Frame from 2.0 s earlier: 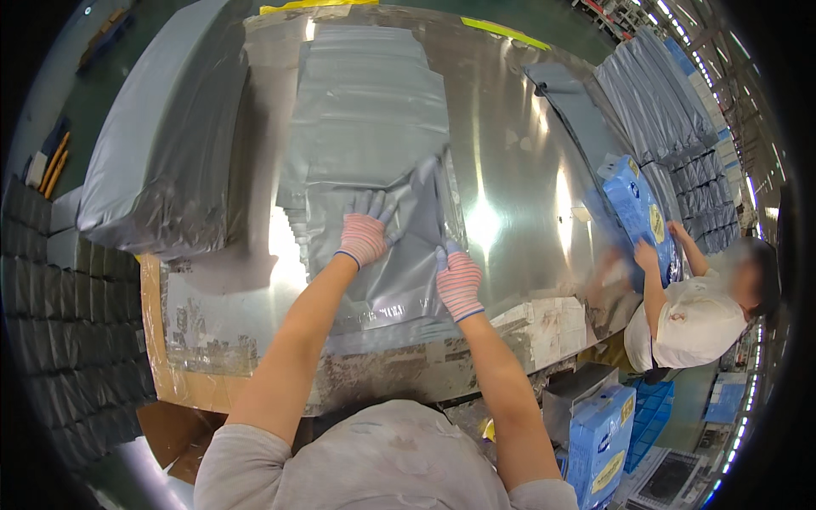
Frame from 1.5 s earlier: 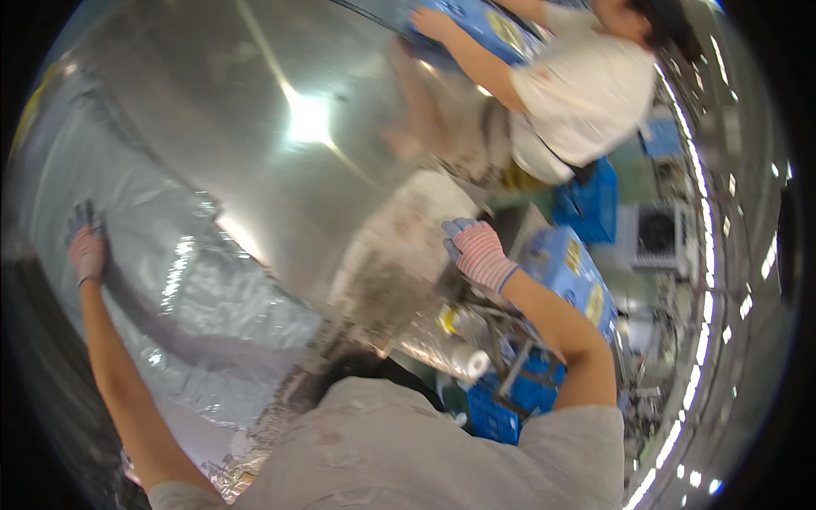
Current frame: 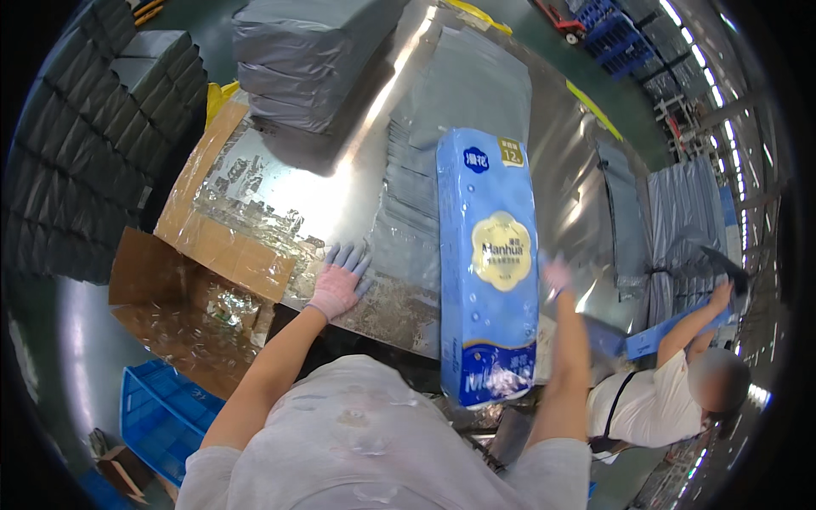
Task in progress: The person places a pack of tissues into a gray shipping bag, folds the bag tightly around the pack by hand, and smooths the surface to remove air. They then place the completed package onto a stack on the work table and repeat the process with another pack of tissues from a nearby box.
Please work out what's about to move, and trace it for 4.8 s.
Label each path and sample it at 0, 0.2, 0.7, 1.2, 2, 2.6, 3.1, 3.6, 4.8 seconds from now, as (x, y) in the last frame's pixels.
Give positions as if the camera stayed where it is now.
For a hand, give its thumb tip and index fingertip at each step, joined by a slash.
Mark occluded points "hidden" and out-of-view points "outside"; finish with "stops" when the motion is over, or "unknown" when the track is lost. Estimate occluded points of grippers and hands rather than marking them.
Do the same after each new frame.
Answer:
blue Manhua tissue pack: (491, 261) (468, 243) (431, 272) (434, 250) (434, 250) hidden hidden hidden hidden
gray shipping bag: (474, 96) (474, 96) (474, 96) (498, 119) (513, 127) (443, 232) (447, 241) (441, 259) (433, 238)
left hand: (370, 281)/(368, 254) (378, 289)/(372, 259) (361, 333)/(349, 322) (404, 154)/(405, 143) (402, 151)/(397, 147) (312, 365)/(312, 359) (329, 296)/(330, 297) (388, 330)/(386, 321) (247, 280)/(238, 261)
right hand: (540, 263)/(551, 258) (512, 292)/(513, 291) (463, 342)/(454, 346) (499, 184)/(500, 181) (499, 190)/(499, 183) (410, 396)/(410, 396) (412, 346)/(410, 344) (419, 351)/(417, 348) (429, 346)/(430, 344)

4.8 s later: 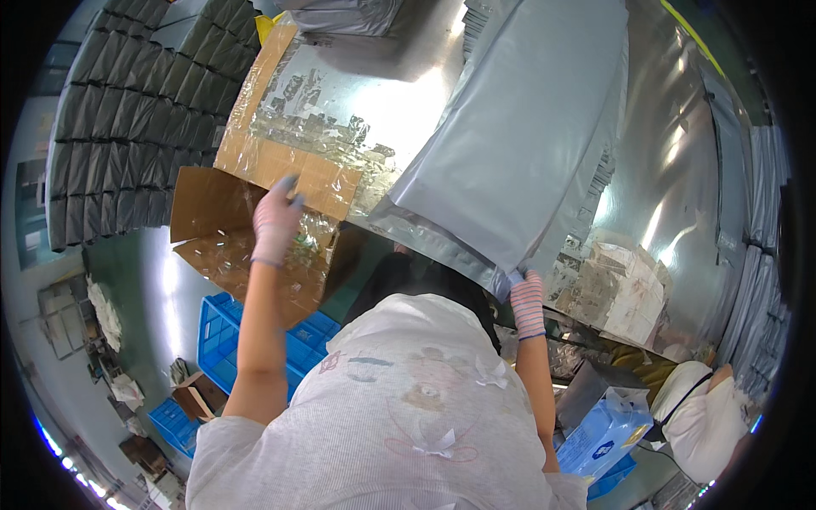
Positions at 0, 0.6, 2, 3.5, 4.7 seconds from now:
gray shipping bag: (516, 140) (541, 110) (544, 102) outside outside
gray shipping bag: hidden hidden (447, 226) (447, 226) (561, 47)
left hand: (307, 198)/(300, 180) (469, 198)/(496, 158) (437, 115)/(441, 115) outside (491, 125)/(502, 103)
right hand: (516, 276)/(517, 274) (547, 245)/(542, 246) (532, 223)/(553, 212) outside (594, 126)/(606, 133)

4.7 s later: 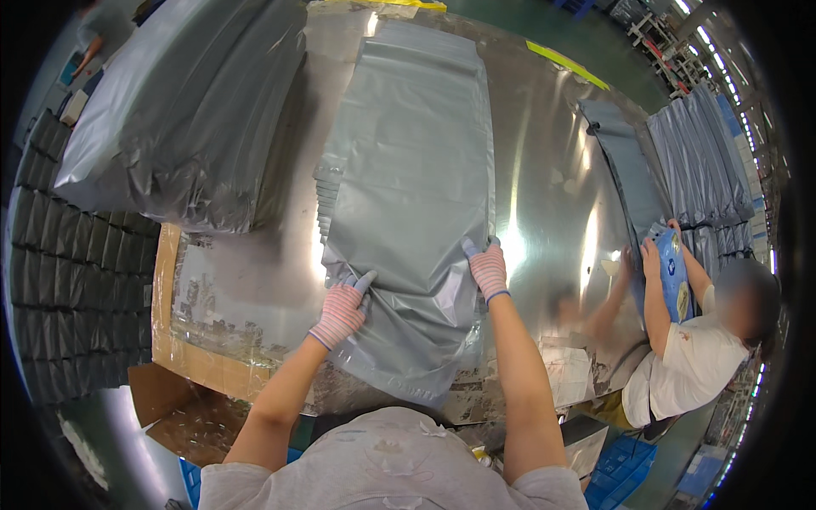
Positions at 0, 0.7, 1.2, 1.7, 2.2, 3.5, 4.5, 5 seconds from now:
blue Manhua tissue pack: hidden hidden hidden hidden (626, 388) (626, 388) (557, 488) (551, 404)
gray shipping bag: (411, 198) (432, 114) (400, 113) (397, 104) (420, 124) (417, 139) stops
pile of flat gray bags: (338, 185) (338, 185) (338, 185) (431, 184) (419, 199) (393, 216) stops
left hand: (364, 297)/(369, 272) (364, 124)/(368, 104) (344, 114)/(343, 93) (338, 127)/(326, 112) (350, 143)/(342, 137) (438, 360)/(446, 330) (448, 359)/(451, 334) (424, 366)/(424, 342)
right hand: (469, 245)/(485, 242) (501, 50)/(503, 46) (478, 141)/(474, 149) (476, 127)/(477, 138) (472, 182)/(476, 188) (559, 373)/(560, 373) (577, 423)/(577, 424) (522, 226)/(519, 229)

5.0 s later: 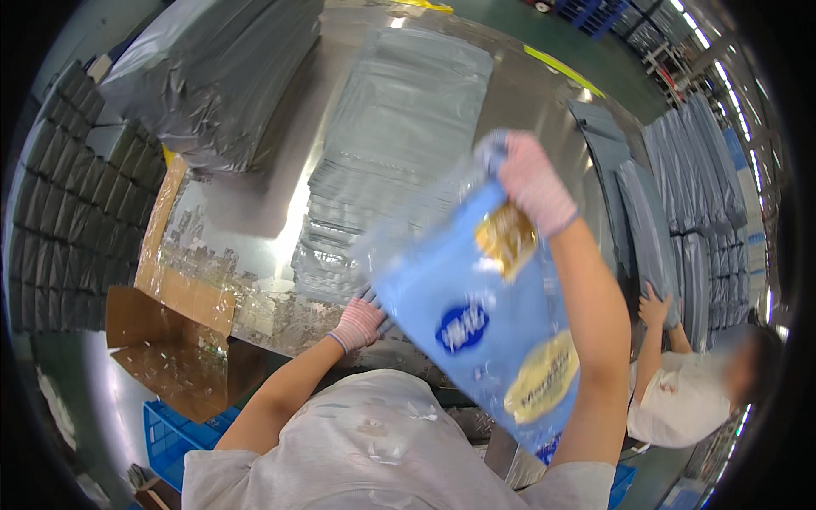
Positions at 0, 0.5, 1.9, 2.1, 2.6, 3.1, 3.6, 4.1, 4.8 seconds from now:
blue Manhua tissue pack: (504, 338) (452, 226) (373, 274) (374, 258) (374, 258) (374, 258) hidden hidden hidden
gray shipping bag: (414, 102) (414, 102) (414, 102) (423, 92) (427, 92) (419, 110) (380, 232) (376, 218) (366, 246)
left hand: (390, 320)/(393, 297) (367, 323)/(364, 298) (305, 260)/(310, 252) (333, 182)/(331, 169) (359, 119)/(359, 112) (337, 177)/(332, 174) (284, 365)/(281, 364) (287, 333)/(292, 332) (350, 368)/(351, 355)
right hand: (481, 159)/(479, 163) (490, 235)/(519, 224) (470, 214)/(473, 217) (462, 176)/(462, 175) (468, 153)/(471, 150) (448, 202)/(448, 199) (384, 403)/(387, 401) (368, 374)/(369, 375) (372, 379)/(368, 370)

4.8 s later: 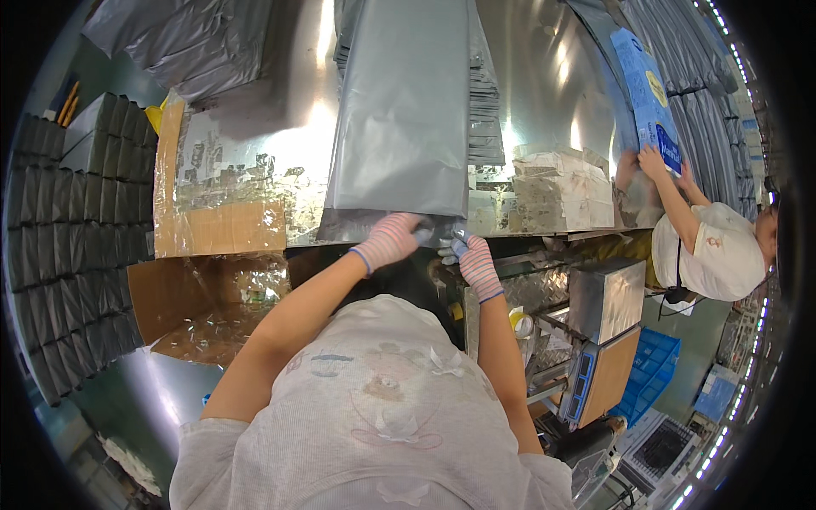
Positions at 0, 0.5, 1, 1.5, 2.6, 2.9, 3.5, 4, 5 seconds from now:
gray shipping bag: (405, 108) (399, 115) (402, 107) (400, 105) (415, 74) (408, 80) (412, 69) (417, 46) hidden
left hand: (430, 235)/(424, 225) (385, 251)/(381, 249) (224, 321)/(221, 313) (170, 284)/(164, 262) (394, 177)/(409, 134) (339, 221)/(330, 210) (326, 118)/(335, 126) (371, 97)/(370, 91) unknown
right hand: (452, 244)/(444, 237) (459, 247)/(453, 238) (478, 247)/(479, 230) (484, 235)/(484, 221) (481, 191)/(472, 194) (480, 175)/(472, 176) (496, 150)/(483, 158) (487, 123)/(466, 127) unknown

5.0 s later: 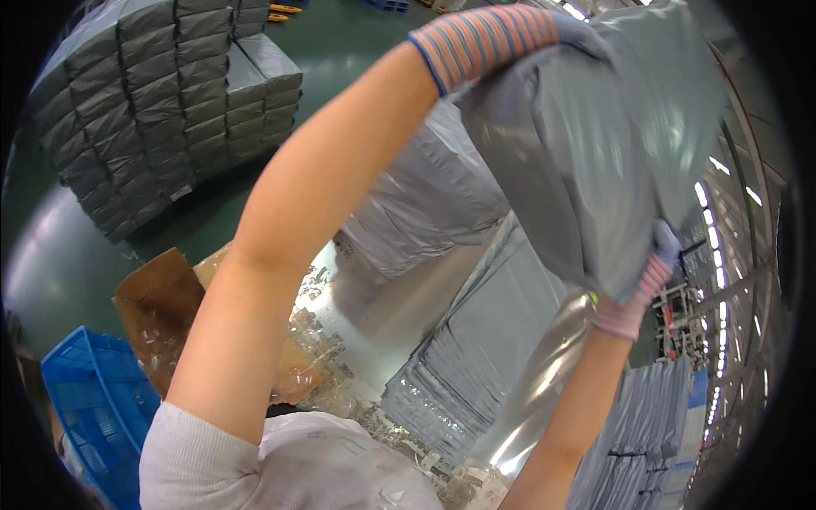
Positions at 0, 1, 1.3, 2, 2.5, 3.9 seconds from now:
gray shipping bag: (599, 147) (490, 147) (509, 141) (522, 122) hidden hidden
stack of gray wrapped packages: (421, 198) (421, 198) (435, 210) (466, 165) (438, 190) (438, 190)
blue Manhua tissue pack: hidden hidden hidden hidden (521, 508) outside
left hand: (581, 67)/(581, 69) (479, 128)/(465, 118) (431, 196)/(404, 197) (438, 179)/(408, 188) (389, 318)/(390, 293) (366, 356)/(366, 333)

